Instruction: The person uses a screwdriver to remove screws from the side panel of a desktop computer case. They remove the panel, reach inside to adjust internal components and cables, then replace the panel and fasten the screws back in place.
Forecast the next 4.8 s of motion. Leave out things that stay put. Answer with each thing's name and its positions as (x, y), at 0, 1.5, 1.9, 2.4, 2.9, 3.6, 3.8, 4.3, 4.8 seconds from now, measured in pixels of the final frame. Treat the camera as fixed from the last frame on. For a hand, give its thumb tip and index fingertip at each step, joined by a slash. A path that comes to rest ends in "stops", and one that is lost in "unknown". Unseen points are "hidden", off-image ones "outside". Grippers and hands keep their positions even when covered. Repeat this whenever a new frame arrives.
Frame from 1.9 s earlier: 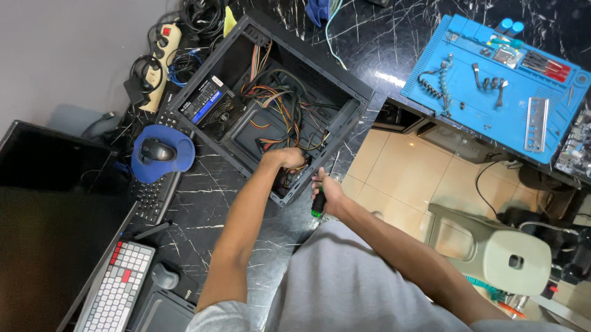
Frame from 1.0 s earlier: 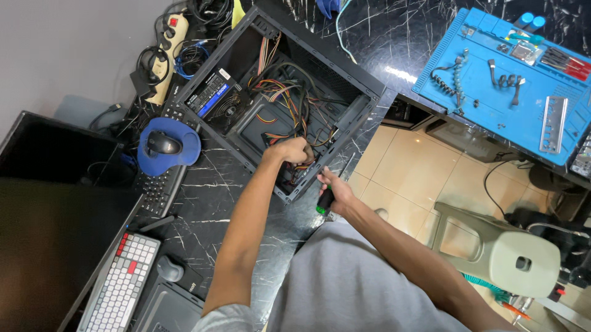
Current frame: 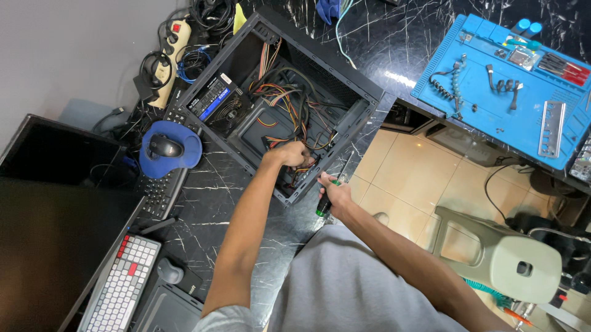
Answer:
green and black screwdriver: (332, 185) (333, 184) (333, 183) (336, 183) (337, 183) (340, 183) (339, 182) (353, 188) (415, 177)
left hand: (309, 159)/(306, 163) (307, 162)/(307, 169) (307, 149)/(301, 158) (311, 147)/(306, 161) (320, 142)/(314, 157) (321, 145)/(315, 158) (321, 146)/(315, 159) (319, 147)/(315, 159) (325, 93)/(325, 112)
right hand: (321, 173)/(322, 177) (322, 171)/(322, 176) (322, 172)/(322, 176) (321, 173)/(325, 176) (322, 174)/(325, 176) (325, 172)/(327, 176) (323, 170)/(326, 177) (334, 182)/(337, 187) (405, 158)/(395, 161)

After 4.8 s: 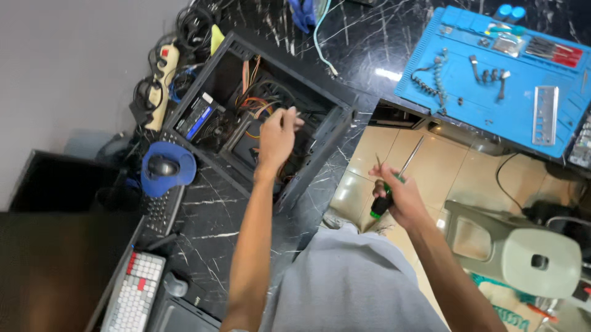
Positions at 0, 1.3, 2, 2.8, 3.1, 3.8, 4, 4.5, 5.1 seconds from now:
green and black screwdriver: (395, 181) outside outside outside outside (545, 130) (527, 138) (522, 127) (401, 155)
small thin cable tie: (379, 163) outside outside outside outside (498, 115) (502, 126) (505, 121) (509, 116)
left hand: (295, 108)/(298, 125) outside outside outside outside (512, 111)/(513, 112) (510, 116)/(509, 120) (500, 108)/(506, 102) (350, 154)/(365, 148)
right hand: (383, 163)/(374, 167) outside outside outside outside (526, 126)/(532, 124) (513, 131)/(521, 131) (514, 113)/(521, 110) (382, 148)/(380, 144)

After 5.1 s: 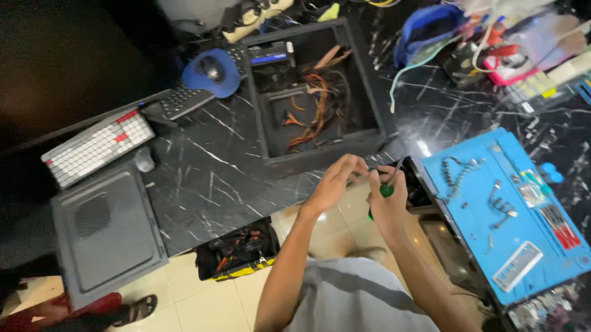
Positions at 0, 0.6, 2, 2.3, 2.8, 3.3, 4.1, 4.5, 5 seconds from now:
green and black screwdriver: (387, 189) (318, 166) (342, 116) (340, 115) (339, 131) (318, 193) (333, 205) (329, 203) (325, 205)
bundle of coloured power cables: (320, 106) (320, 106) (310, 115) (312, 114) (313, 104) (314, 116) stops
left hand: (352, 159)/(365, 165) (281, 160)/(288, 152) (286, 157)/(272, 151) (283, 156)/(271, 140) (291, 129)/(274, 115) (252, 179)/(251, 156) (281, 159)/(279, 153) (278, 159)/(278, 152) (289, 156)/(282, 152)
right hand: (378, 172)/(379, 171) (297, 164)/(309, 150) (329, 112)/(326, 113) (327, 111)/(325, 112) (329, 126)/(323, 116) (305, 193)/(304, 185) (321, 204)/(319, 197) (318, 204)/(316, 197) (314, 205)/(312, 197)

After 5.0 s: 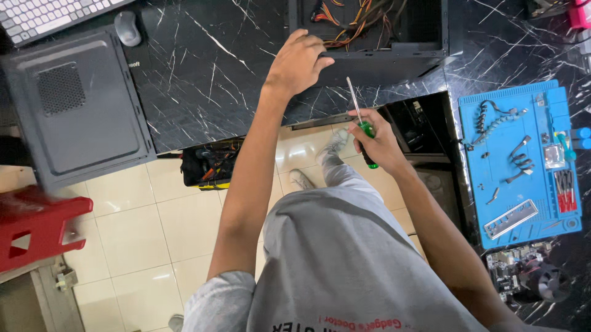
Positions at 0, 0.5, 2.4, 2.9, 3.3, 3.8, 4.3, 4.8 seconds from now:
green and black screwdriver: (363, 128) (361, 145) (400, 130) (428, 43) (399, 31) (404, 30) (394, 28) (387, 8)
left hand: (332, 59)/(324, 53) (340, 43)/(322, 46) (342, 13)/(337, 10) (329, 45)/(325, 36) (334, 78)/(313, 79) (340, 76)/(308, 79) (344, 68)/(313, 72) (350, 66)/(313, 69)
right hand: (350, 126)/(350, 116) (351, 143)/(348, 136) (388, 128)/(386, 118) (410, 41)/(404, 37) (385, 30)/(375, 36) (392, 23)/(378, 36) (382, 23)/(374, 34) (372, 8)/(371, 19)

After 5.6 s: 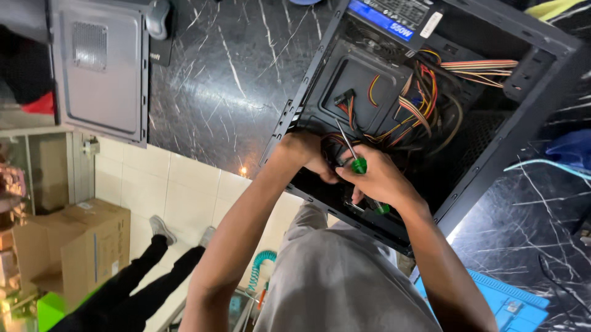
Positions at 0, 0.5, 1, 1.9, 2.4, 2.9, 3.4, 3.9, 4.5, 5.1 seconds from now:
green and black screwdriver: (358, 165) (344, 159) (348, 168) (346, 165) (368, 162) (543, 153) (360, 165) (309, 150) (293, 140) (294, 145)
black desktop computer case: (411, 115) (411, 115) (411, 115) (411, 115) (411, 115) (412, 118) (400, 125) (376, 117) (361, 120) (353, 114)
clear plastic case fan: (338, 155) (327, 160) (333, 165) (326, 163) (337, 164) (320, 168) (320, 168) (283, 148) (270, 148) (271, 147)
left hand: (337, 180)/(312, 151) (318, 146)/(315, 145) (324, 174)/(320, 152) (323, 173)/(313, 155) (321, 160)/(325, 141) (299, 125)/(286, 105) (292, 130)/(284, 115) (266, 97)/(261, 83) (232, 149)/(212, 141) (222, 191)/(229, 157)
right hand: (343, 170)/(345, 161) (330, 175)/(331, 161) (339, 180)/(343, 171) (335, 177)/(337, 168) (355, 178)/(357, 158) (487, 138)/(560, 133) (336, 176)/(345, 154) (285, 157)/(301, 153) (277, 160)/(282, 147) (279, 164)/(292, 148)

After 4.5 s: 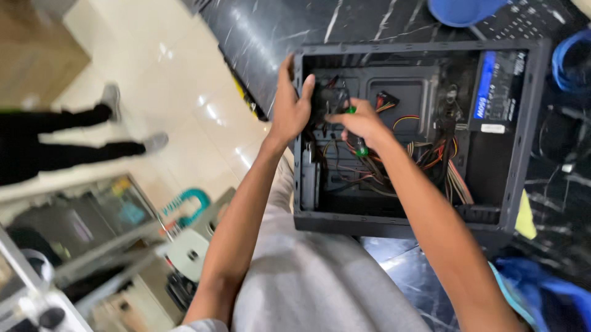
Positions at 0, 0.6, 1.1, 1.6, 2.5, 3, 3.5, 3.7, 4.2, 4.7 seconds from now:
green and black screwdriver: (352, 113) (346, 118) (354, 112) (351, 112) (400, 143) (430, 156) (435, 164) (438, 173) (426, 151) (412, 135)
black desktop computer case: (416, 143) (423, 136) (423, 136) (429, 138) (416, 145) (407, 152) (408, 143) stops
clear plastic case fan: (329, 103) (329, 104) (335, 102) (333, 104) (364, 127) (387, 133) (400, 133) (404, 143) (408, 114) (401, 105)
bundle of coloured power cables: (416, 159) (416, 159) (416, 159) (416, 159) (416, 159) (416, 159) (416, 159) (377, 150) (367, 140) (363, 137)
left hand: (310, 75)/(293, 54) (280, 102)/(293, 80) (287, 99)/(296, 85) (290, 98)/(299, 88) (290, 99)/(298, 87) (306, 102)/(299, 80) (351, 117)/(357, 90) (357, 109)/(364, 93) (359, 89)/(361, 84) (361, 92)/(363, 86)
right hand: (325, 118)/(336, 112) (320, 123)/(343, 119) (328, 115)/(349, 111) (331, 122)/(339, 111) (371, 147)/(376, 134) (399, 148)/(404, 145) (417, 140)/(413, 145) (422, 144)/(420, 154) (426, 122)/(414, 128) (416, 107)/(407, 120)

